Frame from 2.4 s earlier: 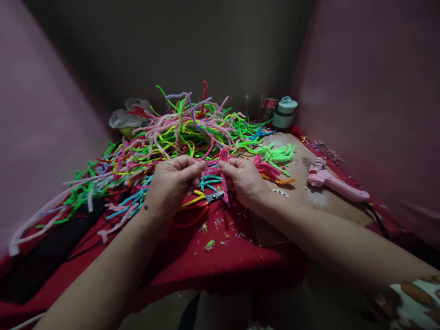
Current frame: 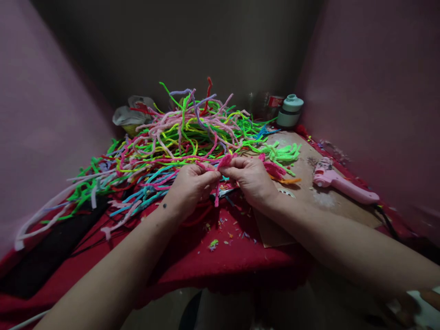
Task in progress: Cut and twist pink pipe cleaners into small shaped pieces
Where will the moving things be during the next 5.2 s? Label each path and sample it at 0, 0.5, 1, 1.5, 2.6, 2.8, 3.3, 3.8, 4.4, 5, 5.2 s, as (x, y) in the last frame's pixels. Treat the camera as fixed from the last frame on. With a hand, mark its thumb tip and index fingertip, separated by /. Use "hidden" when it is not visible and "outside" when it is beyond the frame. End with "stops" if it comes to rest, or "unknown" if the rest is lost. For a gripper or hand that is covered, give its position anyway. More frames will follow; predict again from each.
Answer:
folded pink pipe cleaner: (219, 170) (219, 169) (225, 167) (221, 168) (220, 168) (224, 165) (230, 161) hidden hidden hidden hidden
left hand: (222, 174)/(214, 183) (221, 173)/(214, 181) (219, 178)/(220, 182) (219, 169)/(219, 175) (209, 169)/(215, 171) (219, 174)/(223, 186) (214, 176)/(211, 181) unknown
right hand: (219, 168)/(224, 176) (219, 168)/(221, 171) (220, 171)/(229, 180) (219, 166)/(226, 173) (220, 163)/(228, 170) (219, 165)/(225, 171) (228, 160)/(228, 166) (229, 154)/(227, 164) (208, 206)/(227, 213) (204, 215)/(225, 218) (204, 210)/(224, 215)

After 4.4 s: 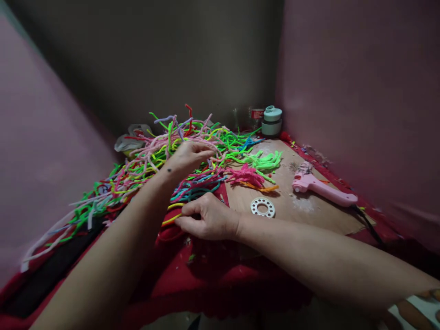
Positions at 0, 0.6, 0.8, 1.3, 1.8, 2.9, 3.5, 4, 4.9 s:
long pink pipe cleaner: hidden hidden hidden (196, 172) (197, 169) (235, 221) (220, 235) (217, 240) (216, 243)
left hand: (217, 156)/(217, 160) (178, 174)/(181, 174) (171, 170)/(175, 173) (189, 178)/(193, 178) (179, 179)/(180, 182) (188, 177)/(195, 177) (195, 180)/(186, 189) (191, 182)/(189, 186) (186, 196)/(182, 197)
right hand: (179, 222)/(198, 228) (178, 231)/(197, 233) (179, 226)/(197, 230) (200, 167)/(198, 169) (226, 150)/(218, 155) (202, 176)/(200, 180) (190, 189)/(199, 192) (191, 190)/(199, 190) (192, 191)/(191, 198)

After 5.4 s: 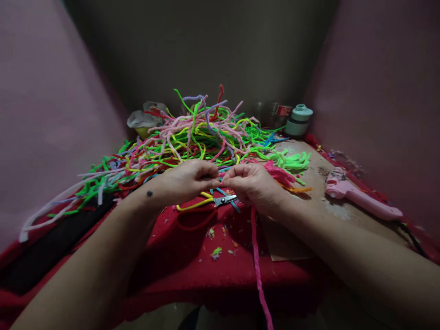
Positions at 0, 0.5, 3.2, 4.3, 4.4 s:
long pink pipe cleaner: (255, 240) (255, 242) (258, 223) stops
red and yellow handled scissors: (208, 204) (208, 204) (209, 180) (205, 194) (205, 194)
left hand: (226, 187)/(215, 190) (222, 183)/(213, 188) (203, 185)/(210, 171) unknown
right hand: (221, 181)/(228, 186) (221, 181)/(230, 183) (241, 161)/(250, 162) (244, 152)/(249, 156) (246, 149)/(247, 153)

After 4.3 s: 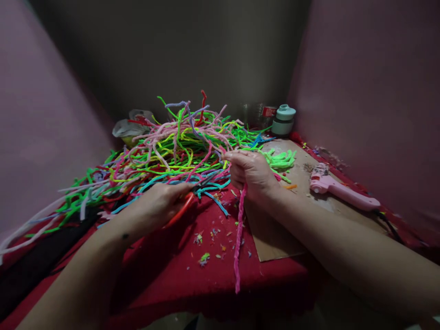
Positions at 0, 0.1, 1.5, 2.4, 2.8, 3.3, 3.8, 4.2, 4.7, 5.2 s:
long pink pipe cleaner: (240, 223) (240, 223) (205, 167) (211, 170) (205, 181) (213, 157) (206, 156) (209, 156) (207, 149) (213, 135)
red and yellow handled scissors: (191, 200) (191, 201) (200, 204) stops
right hand: (225, 156)/(231, 159) (227, 152)/(228, 156) (234, 152)/(239, 152) (221, 160)/(216, 156) (217, 162)/(208, 158) (211, 168)/(212, 179) (213, 169)/(213, 169) (221, 164)/(217, 167) (216, 168)/(217, 167) (217, 163)/(229, 165)

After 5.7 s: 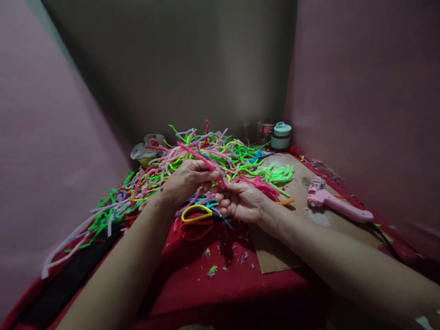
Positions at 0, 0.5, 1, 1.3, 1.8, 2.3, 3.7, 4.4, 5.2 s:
long pink pipe cleaner: (208, 165) (205, 167) (204, 176) (209, 182) (210, 181) (215, 191) (208, 189) (214, 188) (214, 186)
left hand: (220, 174)/(220, 177) (221, 174)/(217, 182) (216, 179)/(207, 188) (215, 181)/(203, 191) (220, 186)/(211, 194) (215, 191)/(221, 190) (217, 189)/(215, 184) (215, 185)/(209, 194) (215, 193)/(210, 201)
right hand: (222, 183)/(217, 187) (219, 182)/(218, 192) (213, 195)/(217, 198) (215, 194)/(215, 196) (218, 196)/(216, 198) (220, 195)/(221, 197) (218, 186)/(222, 195) (216, 192)/(220, 199) (220, 189)/(214, 190)

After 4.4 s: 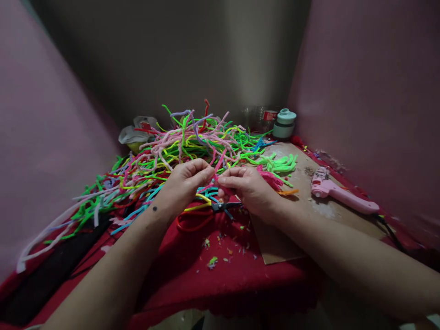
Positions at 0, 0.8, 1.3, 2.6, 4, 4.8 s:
long pink pipe cleaner: (215, 176) (215, 173) (216, 186) (216, 184) (216, 194) (216, 198)
left hand: (217, 172)/(210, 182) (216, 181)/(210, 189) (214, 177)/(210, 183) (213, 177)/(212, 178) (219, 180)/(215, 186) (219, 181)/(215, 188)
right hand: (218, 180)/(222, 187) (222, 176)/(215, 178) (215, 184)/(220, 191) (214, 189)/(217, 199) (214, 186)/(217, 198) (212, 195)/(214, 204)

